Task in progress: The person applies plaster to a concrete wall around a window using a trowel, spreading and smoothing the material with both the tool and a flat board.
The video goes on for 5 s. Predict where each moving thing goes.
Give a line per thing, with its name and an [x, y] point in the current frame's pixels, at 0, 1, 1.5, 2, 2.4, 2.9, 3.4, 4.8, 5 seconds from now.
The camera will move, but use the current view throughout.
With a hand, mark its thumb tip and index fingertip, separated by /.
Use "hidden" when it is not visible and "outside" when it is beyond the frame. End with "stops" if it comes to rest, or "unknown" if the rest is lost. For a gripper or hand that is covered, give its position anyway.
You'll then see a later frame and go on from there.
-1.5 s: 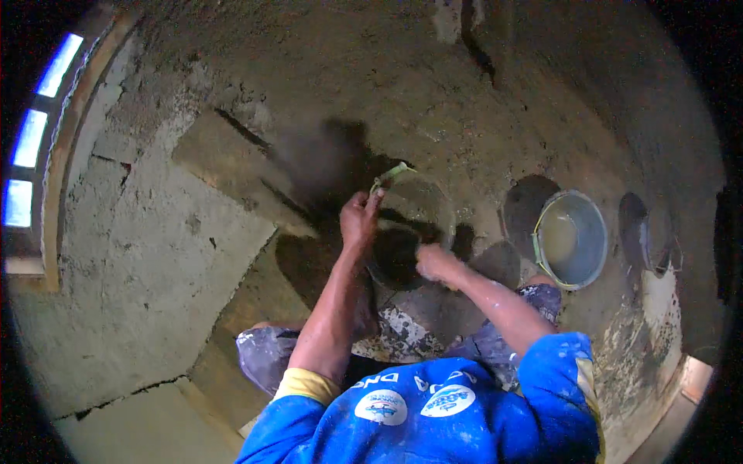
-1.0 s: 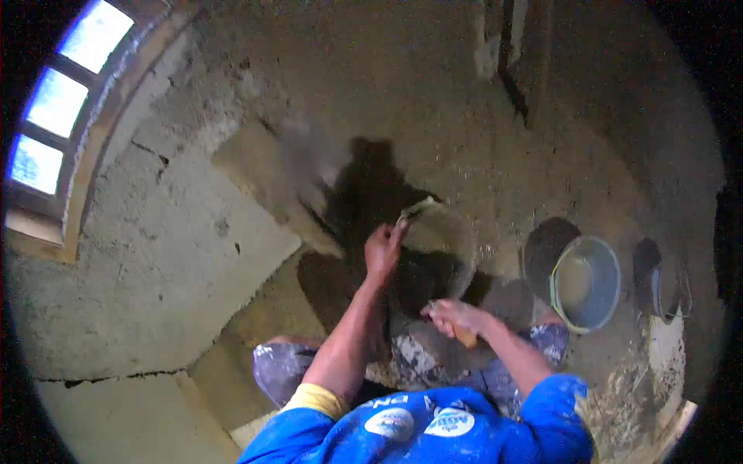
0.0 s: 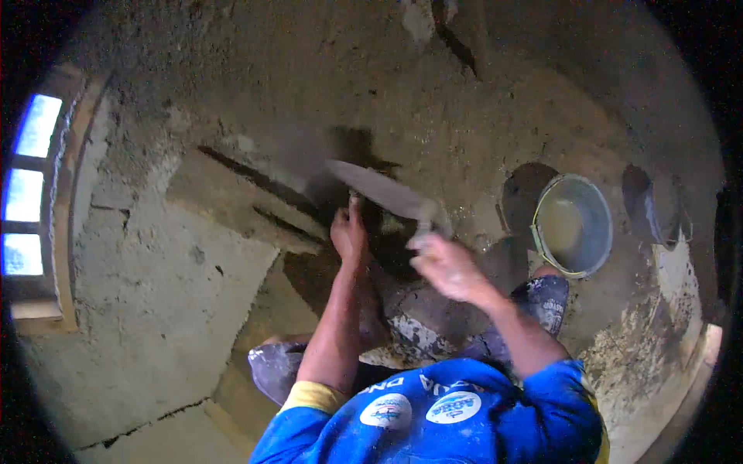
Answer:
mortar-coated bucket with green handle: [395, 238] [376, 251] [377, 245] [390, 244] [372, 240] [378, 255] [404, 245] stops
steel trowel with wooden handle: [412, 211] [458, 151] [415, 224] [413, 288] [434, 195] [286, 135] [423, 263] [437, 238] [428, 279]
left hand: [352, 204]/[348, 217] [324, 242]/[331, 263] [330, 229]/[327, 241] [350, 221]/[347, 238] [321, 228]/[322, 238] [328, 226]/[328, 233] [373, 219]/[366, 234] [363, 216]/[361, 231] [373, 216]/[365, 230]
right hand: [408, 263]/[408, 250] [415, 170]/[420, 165] [412, 264]/[408, 250] [419, 299]/[421, 296] [439, 226]/[430, 219] [299, 174]/[303, 162] [430, 278]/[437, 277] [450, 269]/[453, 263] [431, 284]/[436, 276]

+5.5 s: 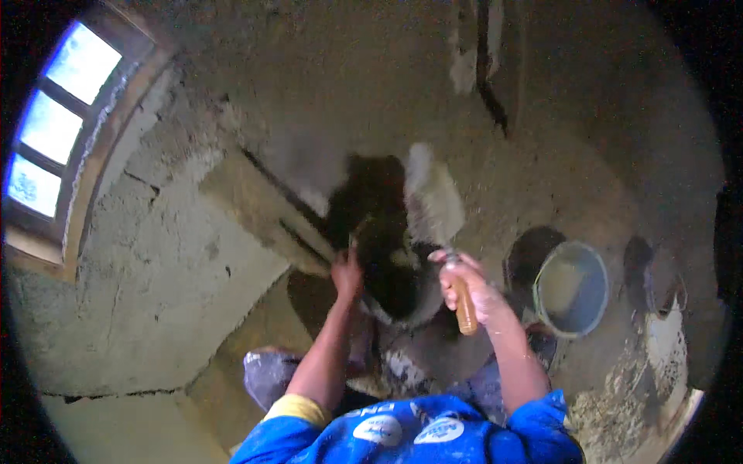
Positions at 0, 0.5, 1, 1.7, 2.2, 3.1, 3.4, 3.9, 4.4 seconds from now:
mortar-coated bucket with green handle: [395, 273] [418, 268] [421, 278] [408, 271] [396, 270] [413, 265] [411, 265] [409, 263] [436, 277]
steel trowel with wooden handle: [443, 238] [523, 27] [450, 316] [495, 164] [401, 226] [410, 294] [526, 118] [487, 58] hidden
left hand: [363, 243]/[360, 252] [380, 239]/[375, 252] [398, 250]/[390, 261] [367, 241]/[364, 255] [368, 239]/[365, 252] [369, 246]/[365, 255] [367, 245]/[362, 247] [374, 240]/[369, 250] [411, 250]/[401, 257]
right hand: [458, 265]/[446, 259] [520, 57]/[523, 53] [453, 304]/[457, 304] [477, 211]/[476, 195] [412, 273]/[415, 260] [422, 319]/[413, 321] [512, 160]/[497, 142] [502, 80]/[502, 74] [442, 313]/[445, 312]

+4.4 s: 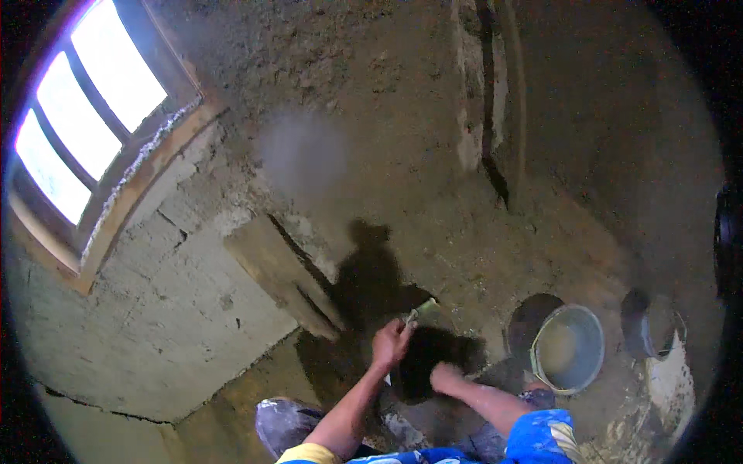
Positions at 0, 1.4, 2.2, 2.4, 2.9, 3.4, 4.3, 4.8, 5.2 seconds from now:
mortar-coated bucket with green handle: [434, 346] [412, 341] [417, 352] [418, 338] [408, 335] [402, 337] [417, 335] [416, 343] [402, 343]
steel trowel with wooden handle: hidden [449, 329] [417, 389] [411, 373] [576, 130] [461, 178] [416, 371] [604, 87] [437, 305]
left hand: [411, 321]/[402, 328] [386, 316]/[379, 319] [405, 324]/[396, 332] [387, 314]/[382, 320] [375, 309]/[372, 317] [376, 311]/[372, 319] [378, 314]/[374, 320] [386, 311]/[382, 323] [374, 314]/[371, 322]
right hand: [440, 379]/[442, 379] [468, 352]/[476, 345] [414, 400]/[421, 399] [416, 394]/[415, 390] [548, 165]/[546, 148] [474, 204]/[480, 199] [425, 388]/[419, 386] [523, 67]/[534, 64] [442, 341]/[447, 331]

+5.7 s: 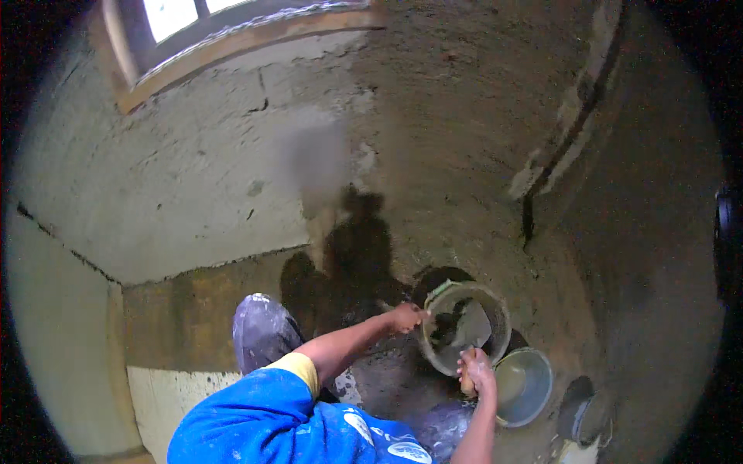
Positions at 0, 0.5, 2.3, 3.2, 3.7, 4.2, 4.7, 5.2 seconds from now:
flat wooden plastering float: [331, 226] [331, 226] [344, 98] outside outside outside outside outside
left hand: [430, 304]/[419, 311] [302, 66]/[293, 56] unknown
right hand: [463, 353]/[464, 355] [474, 356]/[481, 343] [363, 189]/[392, 178] outside outside outside outside outside

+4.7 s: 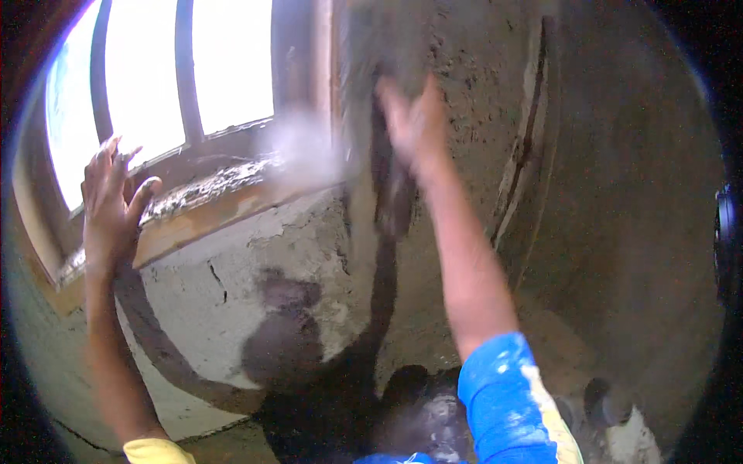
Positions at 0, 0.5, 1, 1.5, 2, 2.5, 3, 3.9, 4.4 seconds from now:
flat wooden plastering float: [383, 128] [449, 122] [392, 168] [419, 178] [479, 148] [440, 193] [412, 183] [455, 175] [452, 178]
left hand: [155, 179]/[132, 146] [156, 184]/[136, 155] [148, 186]/[131, 163] [172, 183]/[153, 151] [213, 228]/[184, 150] [200, 237]/[192, 170] [186, 226]/[191, 174] [189, 226]/[184, 173] [187, 225]/[179, 176]
right hand: [388, 86]/[424, 74] [451, 73]/[468, 72] [393, 190]/[420, 178] [419, 168]/[445, 161] [497, 110]/[502, 115] [439, 183]/[463, 185] [410, 213]/[428, 206] [472, 154]/[479, 163] [474, 155]/[481, 163]

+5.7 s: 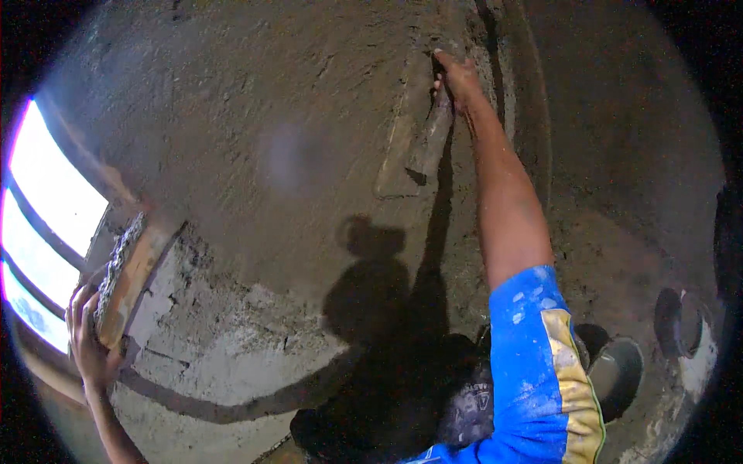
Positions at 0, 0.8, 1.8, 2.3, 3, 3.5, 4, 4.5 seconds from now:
flat wooden plastering float: [420, 104] [414, 160] [427, 191] [445, 215] [440, 246] [424, 252] [408, 268] [430, 270]
left hand: [117, 327]/[94, 291] [111, 332]/[91, 292] [115, 325]/[91, 288] [108, 331]/[87, 295] [107, 329]/[83, 292] [100, 332]/[77, 298] unknown
right hand: [436, 51]/[445, 61] [417, 163]/[436, 166] [425, 185]/[443, 188] [448, 205]/[452, 212] [455, 226]/[452, 236] [441, 241]/[437, 251] [417, 270]/[417, 271] [446, 249]/[437, 259]

